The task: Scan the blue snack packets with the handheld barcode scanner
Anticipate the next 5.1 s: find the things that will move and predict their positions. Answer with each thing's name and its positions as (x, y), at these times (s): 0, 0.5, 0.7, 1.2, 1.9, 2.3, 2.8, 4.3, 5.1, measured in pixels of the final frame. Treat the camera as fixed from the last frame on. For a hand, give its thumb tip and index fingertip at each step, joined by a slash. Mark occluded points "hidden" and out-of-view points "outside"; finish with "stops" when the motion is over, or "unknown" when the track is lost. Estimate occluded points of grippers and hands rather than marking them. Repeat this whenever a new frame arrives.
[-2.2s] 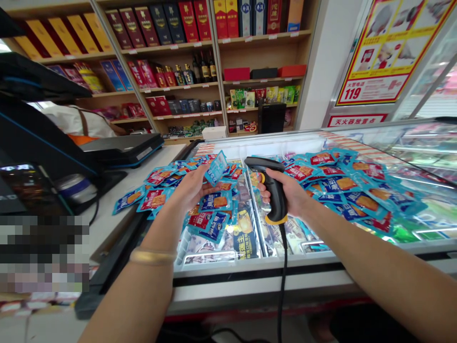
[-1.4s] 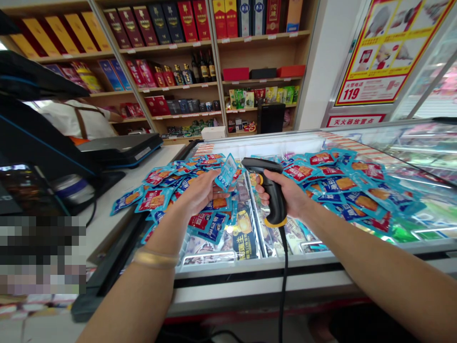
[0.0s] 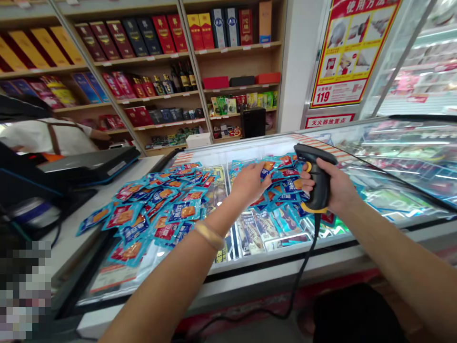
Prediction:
black and yellow barcode scanner: (319, 176) (328, 177) (296, 179) (226, 199) (234, 201) (233, 203) (233, 203) (315, 175) (230, 194)
blue snack packet: hidden hidden hidden (192, 199) (187, 185) (196, 185) (197, 187) (241, 177) hidden
left hand: (269, 176)/(266, 166) (265, 180)/(263, 166) (235, 184)/(233, 170) (195, 219)/(196, 194) (190, 179)/(194, 182) (190, 175)/(203, 187) (194, 176)/(206, 188) (248, 188)/(246, 168) (204, 218)/(204, 194)
right hand: (312, 160)/(309, 167) (321, 159)/(314, 168) (288, 162)/(284, 170) (214, 184)/(214, 194) (223, 186)/(221, 195) (222, 185)/(220, 196) (221, 186)/(221, 196) (307, 157)/(303, 165) (220, 179)/(219, 187)

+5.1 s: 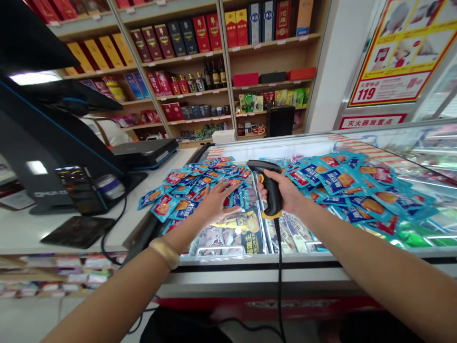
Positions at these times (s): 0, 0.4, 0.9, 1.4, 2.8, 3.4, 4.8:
black and yellow barcode scanner: (271, 187) (278, 189) (275, 191) (272, 200) (322, 172) (375, 171) (279, 196)
blue snack packet: hidden (232, 188) (224, 179) (219, 177) (272, 163) (331, 169) (318, 176)
left hand: (239, 208)/(239, 185) (237, 203)/(236, 182) (214, 160)/(231, 166) (204, 163)/(231, 170) (276, 166)/(271, 157) (328, 179)/(316, 155) (219, 163)/(235, 170)
right hand: (261, 171)/(260, 179) (268, 173)/(267, 181) (265, 175)/(263, 184) (259, 183)/(257, 193) (314, 154)/(310, 163) (371, 152)/(365, 161) (267, 180)/(266, 189)

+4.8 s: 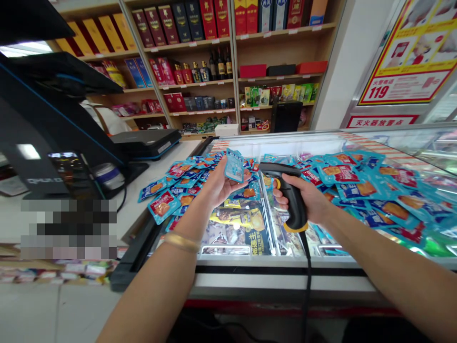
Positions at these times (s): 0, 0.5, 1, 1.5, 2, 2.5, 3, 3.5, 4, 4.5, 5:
black and yellow barcode scanner: (292, 194) (290, 200) (290, 200) (366, 177) (414, 176) (321, 177) (293, 188) (296, 192) (295, 196) (293, 199) (294, 199)
blue snack packet: (234, 166) (235, 167) (237, 166) (306, 158) (339, 163) hidden hidden hidden hidden hidden hidden
blue snack packet: hidden hidden hidden hidden hidden hidden (232, 184) (235, 163) (249, 171) (240, 166) (241, 166)
left hand: (227, 156)/(243, 165) (228, 157)/(242, 165) (232, 156)/(244, 166) (312, 164)/(305, 153) (345, 169)/(339, 156) (250, 177)/(240, 160) (240, 202)/(232, 176) (225, 147)/(245, 157) (245, 161)/(246, 155) (242, 170)/(231, 148) (244, 171)/(236, 147)
right hand: (280, 176)/(277, 186) (275, 181)/(273, 193) (275, 181)/(273, 193) (356, 155)/(348, 164) (406, 156)/(397, 165) (312, 155)/(307, 165) (281, 171)/(278, 180) (284, 173)/(280, 183) (282, 177)/(277, 188) (277, 180)/(273, 191) (278, 178)/(275, 190)

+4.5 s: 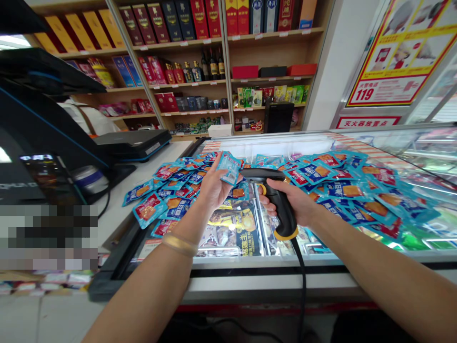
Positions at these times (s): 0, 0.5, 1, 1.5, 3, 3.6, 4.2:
black and yellow barcode scanner: (280, 200) (280, 200) (343, 180) (365, 184) (283, 188) (283, 187) (344, 176)
blue snack packet: (229, 168) (230, 168) (293, 177) (302, 193) hidden hidden hidden
blue snack packet: hidden hidden hidden hidden (231, 163) (243, 169) (271, 173)
left hand: (231, 171)/(221, 150) (233, 173)/(225, 149) (282, 192)/(302, 173) (308, 214)/(311, 186) (223, 160)/(231, 165) (237, 169)/(243, 171) (268, 180)/(278, 171)
right hand: (264, 181)/(261, 192) (265, 179)/(263, 191) (331, 160)/(325, 168) (353, 164)/(347, 171) (271, 170)/(268, 180) (272, 168)/(270, 180) (334, 157)/(327, 165)

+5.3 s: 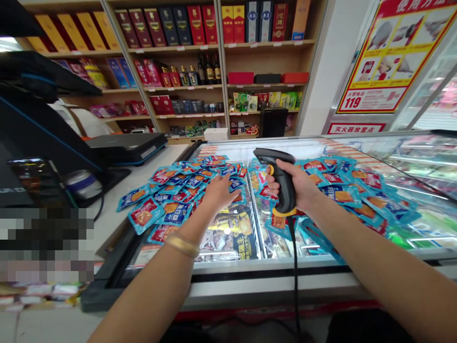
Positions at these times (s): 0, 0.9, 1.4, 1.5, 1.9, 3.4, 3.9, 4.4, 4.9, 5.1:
black and yellow barcode scanner: (283, 180) (281, 195) (278, 203) (278, 203) (325, 185) (282, 188) (282, 193) (281, 193) (317, 179) (352, 188)
blue snack packet: (234, 184) (228, 170) (232, 171) (232, 170) (256, 174) hidden hidden hidden hidden hidden
blue snack packet: hidden hidden hidden hidden hidden (234, 182) (235, 173) (239, 177) (260, 183) (291, 199)
left hand: (239, 191)/(231, 176) (222, 165)/(232, 169) (225, 164)/(235, 169) (225, 164)/(235, 169) (263, 181)/(264, 167) (238, 190)/(237, 177) (229, 165)/(239, 174) (236, 170)/(244, 178) (265, 190)/(264, 178) (295, 211)/(296, 193)
right hand: (275, 162)/(272, 171) (269, 177)/(266, 187) (263, 183)/(263, 195) (263, 183)/(263, 195) (315, 166)/(310, 174) (270, 170)/(268, 179) (268, 174)/(265, 185) (268, 174)/(267, 186) (308, 159)/(302, 170) (341, 169)/(334, 176)

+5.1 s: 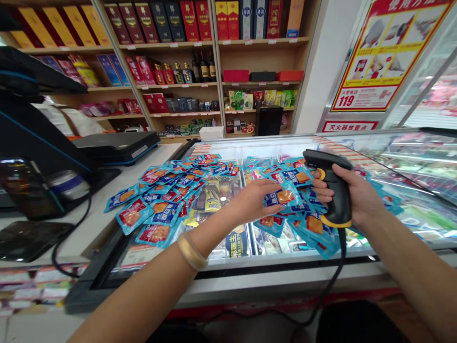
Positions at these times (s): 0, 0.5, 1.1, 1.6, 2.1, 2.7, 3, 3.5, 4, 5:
black and yellow barcode scanner: (337, 186) (356, 192) (272, 172) (272, 181) (272, 183) (271, 183) (272, 183) (271, 186) (269, 190) (333, 175)
blue snack packet: (280, 197) (326, 193) stops
blue snack packet: hidden (235, 169) (230, 167) (229, 189) (230, 191) (230, 195) (230, 195) (230, 195) (230, 195) hidden
blue and red snack packet: hidden hidden hidden hidden (205, 175) (211, 179) (212, 180) (215, 171) (223, 173) (270, 173)
left hand: (283, 208)/(285, 191) (286, 198)/(286, 185) (239, 172)/(233, 164) (232, 194)/(231, 186) (231, 191)/(228, 188) (215, 186)/(208, 183) (206, 176)/(206, 174) (219, 171)/(213, 166) (224, 178)/(225, 178) (267, 181)/(275, 177)
right hand: (327, 167)/(320, 174) (344, 171)/(337, 179) (263, 153)/(261, 162) (262, 164)/(260, 171) (262, 166)/(258, 175) (261, 166)/(259, 174) (261, 167)/(259, 175) (260, 168)/(257, 177) (255, 172)/(253, 183) (322, 157)/(317, 163)

